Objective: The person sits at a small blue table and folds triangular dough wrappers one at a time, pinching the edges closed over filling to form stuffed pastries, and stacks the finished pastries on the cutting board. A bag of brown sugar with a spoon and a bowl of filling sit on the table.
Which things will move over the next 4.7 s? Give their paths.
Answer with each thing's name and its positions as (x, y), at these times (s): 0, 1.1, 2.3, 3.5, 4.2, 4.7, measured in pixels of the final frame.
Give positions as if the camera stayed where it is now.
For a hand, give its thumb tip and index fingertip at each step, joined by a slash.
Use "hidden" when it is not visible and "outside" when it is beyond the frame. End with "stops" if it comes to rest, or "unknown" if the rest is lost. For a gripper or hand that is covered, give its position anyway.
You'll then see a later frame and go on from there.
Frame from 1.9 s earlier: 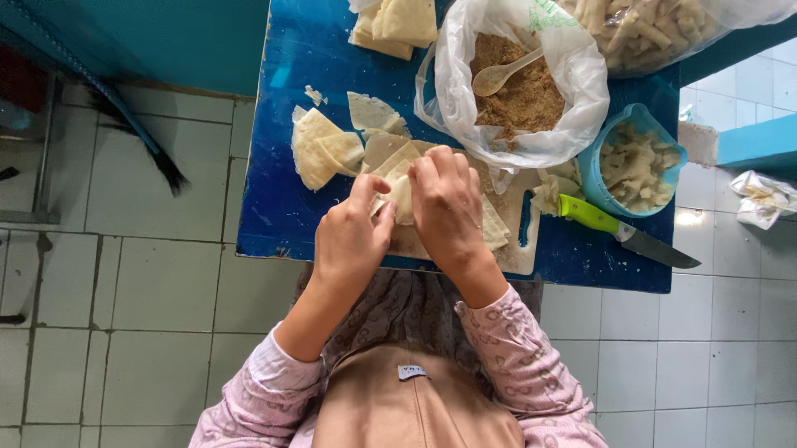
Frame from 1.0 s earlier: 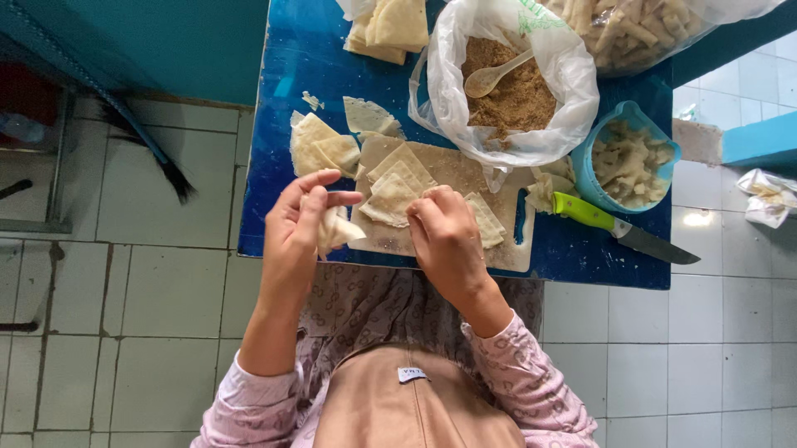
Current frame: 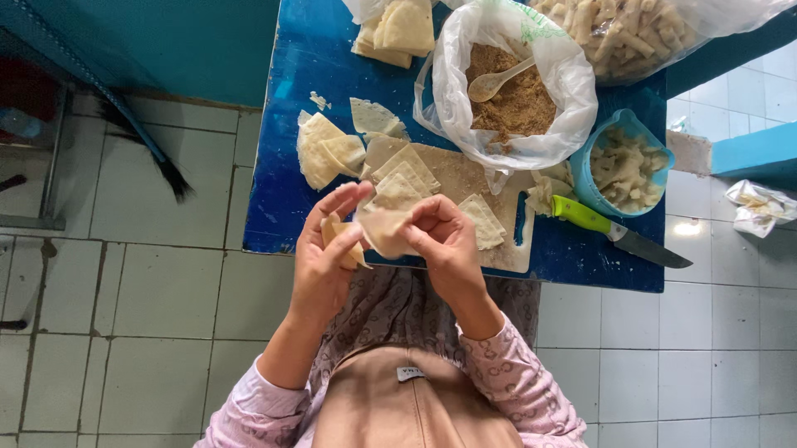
translucent plastic spoon: (496, 82) (496, 82) (496, 82) (496, 82) (496, 82) (479, 88)
small stack of dough wrappers: (340, 238) (268, 200) (312, 202) stops
thin translucent dough wrapper: (385, 230) (296, 224) hidden (282, 210) stops
left hand: (357, 233)/(350, 186) (245, 208)/(235, 166) (282, 197)/(287, 165) (448, 239)/(449, 216) (447, 223)/(449, 214) (449, 234)/(440, 225)
right hand: (406, 228)/(412, 220) (291, 205)/(281, 197) (591, 218)/(601, 204) (553, 211)/(525, 175) (536, 108)/(532, 104) (521, 85)/(514, 81)

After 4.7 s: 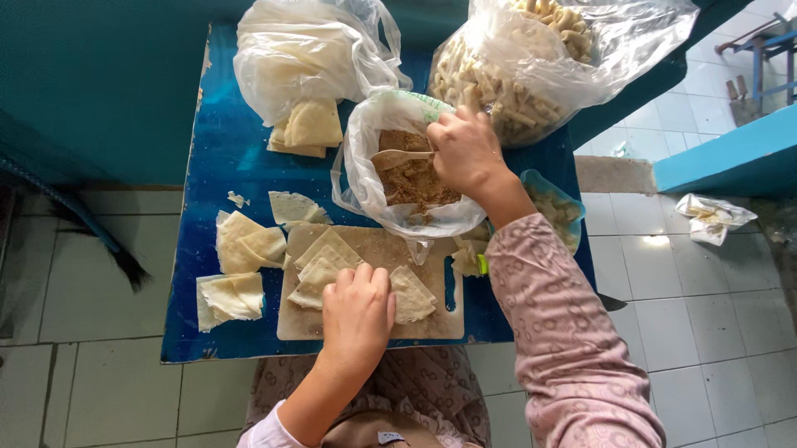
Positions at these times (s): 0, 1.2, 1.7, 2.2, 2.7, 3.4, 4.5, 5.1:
translucent plastic spoon: (401, 157) (439, 225) (426, 293) (418, 303) (420, 163) stops
left hand: (393, 295)/(382, 287) (388, 290)/(372, 287) (384, 290)/(370, 286) (383, 296)/(370, 295) (379, 298)/(367, 301) (390, 307)/(386, 290) (394, 321)/(391, 310) (378, 298)/(369, 297)
right hand: (440, 149)/(434, 145) (490, 223)/(482, 218) (468, 301)/(463, 293) (448, 357)/(434, 330) (446, 224)/(453, 195) (419, 311)/(426, 302) (406, 316)/(411, 306) (401, 326)/(400, 301)

